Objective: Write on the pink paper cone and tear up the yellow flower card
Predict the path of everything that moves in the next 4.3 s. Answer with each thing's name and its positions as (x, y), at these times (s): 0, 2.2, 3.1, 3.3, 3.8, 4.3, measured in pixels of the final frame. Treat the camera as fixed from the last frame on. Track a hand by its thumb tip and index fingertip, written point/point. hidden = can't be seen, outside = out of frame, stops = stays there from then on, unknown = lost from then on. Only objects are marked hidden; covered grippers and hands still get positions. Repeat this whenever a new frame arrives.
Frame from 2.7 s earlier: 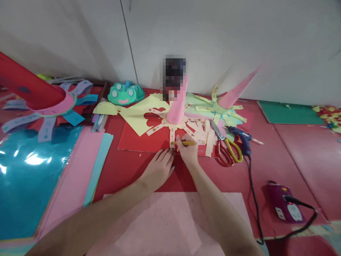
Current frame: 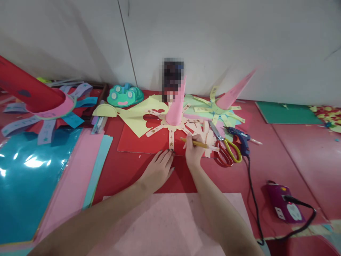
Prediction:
pink paper cone with lettered peach strips: (175, 113) (173, 123) (175, 124) (174, 120) (175, 121) (166, 126)
yellow marker pen: (198, 144) (220, 137) (201, 137) (190, 140) (186, 138) hidden
left hand: (172, 165)/(174, 154) (180, 136)/(167, 110) (174, 140)/(172, 133) (173, 140)/(174, 137) (173, 141)/(174, 140) (173, 136)/(163, 121)
right hand: (189, 133)/(190, 142) (223, 129)/(221, 124) (201, 129)/(198, 122) (190, 132)/(186, 126) (184, 134)/(183, 129) unknown

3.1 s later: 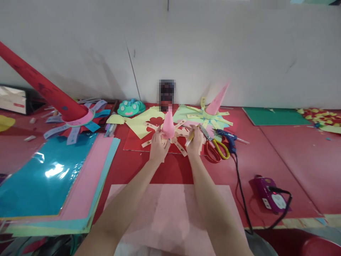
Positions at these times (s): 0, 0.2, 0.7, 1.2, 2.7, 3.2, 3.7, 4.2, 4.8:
pink paper cone with lettered peach strips: (168, 127) (168, 124) (169, 125) (161, 129) (159, 125) (166, 127) (166, 127) (164, 127) (168, 128)
yellow marker pen: (191, 137) (181, 140) (179, 138) hidden (190, 137) (187, 139) (190, 139) (193, 139) (188, 132)
left hand: (169, 140)/(166, 134) (168, 140)/(168, 138) (168, 141)/(168, 141) (167, 137)/(160, 125) (157, 131)/(150, 123) (160, 131)/(158, 123) (165, 135)/(161, 124) (166, 137)/(157, 121) (167, 139)/(161, 123)
right hand: (190, 130)/(188, 125) (181, 133)/(178, 129) (177, 135)/(176, 132) unknown

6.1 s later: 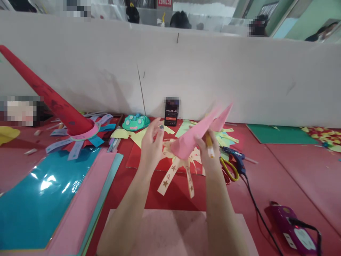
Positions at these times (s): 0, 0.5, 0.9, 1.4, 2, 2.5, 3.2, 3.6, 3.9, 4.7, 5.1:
pink paper cone with lettered peach strips: (188, 142) (178, 146) (177, 146) (177, 146) (174, 147) (173, 146) (173, 147) (175, 149) (175, 149) (175, 153) (174, 153)
yellow marker pen: (209, 144) (192, 150) (189, 148) (189, 149) (199, 145) (198, 146) (203, 145) (192, 143) (192, 144) (206, 143) (207, 150)
left hand: (162, 128)/(162, 120) (156, 126)/(155, 121) (181, 138)/(177, 127) (179, 143)/(179, 132) (178, 135)/(176, 131) (176, 133)/(174, 129) (174, 132)/(175, 130) (180, 138)/(181, 134) (181, 139)/(182, 134) (179, 134)/(181, 134) (177, 132)/(179, 133)
right hand: (195, 135)/(200, 128) (178, 145)/(181, 133) (177, 144)/(178, 133) (176, 146)/(178, 132) (187, 137)/(189, 130) (190, 136)/(191, 128) (193, 132)/(191, 127) (180, 137)/(183, 130) (180, 136)/(183, 132) (197, 130)/(195, 128) (201, 132)/(194, 124)

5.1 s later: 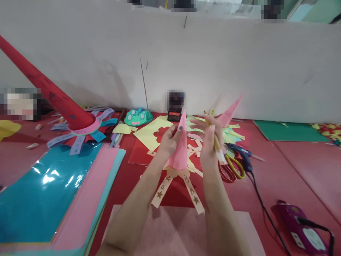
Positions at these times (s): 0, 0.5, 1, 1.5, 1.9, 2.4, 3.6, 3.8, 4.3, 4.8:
left hand: (182, 126)/(184, 128) (186, 129)/(188, 126) (184, 128)/(186, 124) (188, 129)/(190, 126) (189, 129)/(191, 126) (191, 130)/(194, 128) (193, 138)/(193, 126) (193, 137)/(193, 125) (194, 137)/(191, 126) (192, 138)/(191, 128)
right hand: (211, 127)/(202, 118) (203, 127)/(196, 128) (204, 128)/(199, 128) (201, 130)/(200, 132) (200, 129)/(200, 133) (199, 129)/(199, 137) (197, 130)/(197, 138) (196, 130)/(196, 139) (201, 130)/(200, 137) (195, 130)/(197, 137)

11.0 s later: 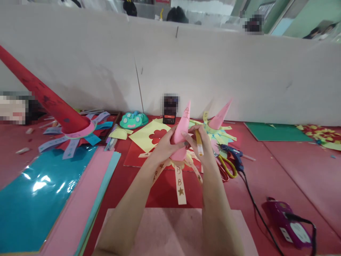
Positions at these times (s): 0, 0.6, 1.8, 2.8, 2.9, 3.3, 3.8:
yellow marker pen: (199, 141) (214, 148) (207, 146) (204, 147) (203, 147) (205, 146) (206, 145)
right hand: (183, 135)/(190, 133) (199, 131)/(197, 133) (194, 131)/(195, 140) (191, 131)/(190, 137) (192, 131)/(190, 137) (193, 131)/(193, 137) (194, 130)/(194, 139)

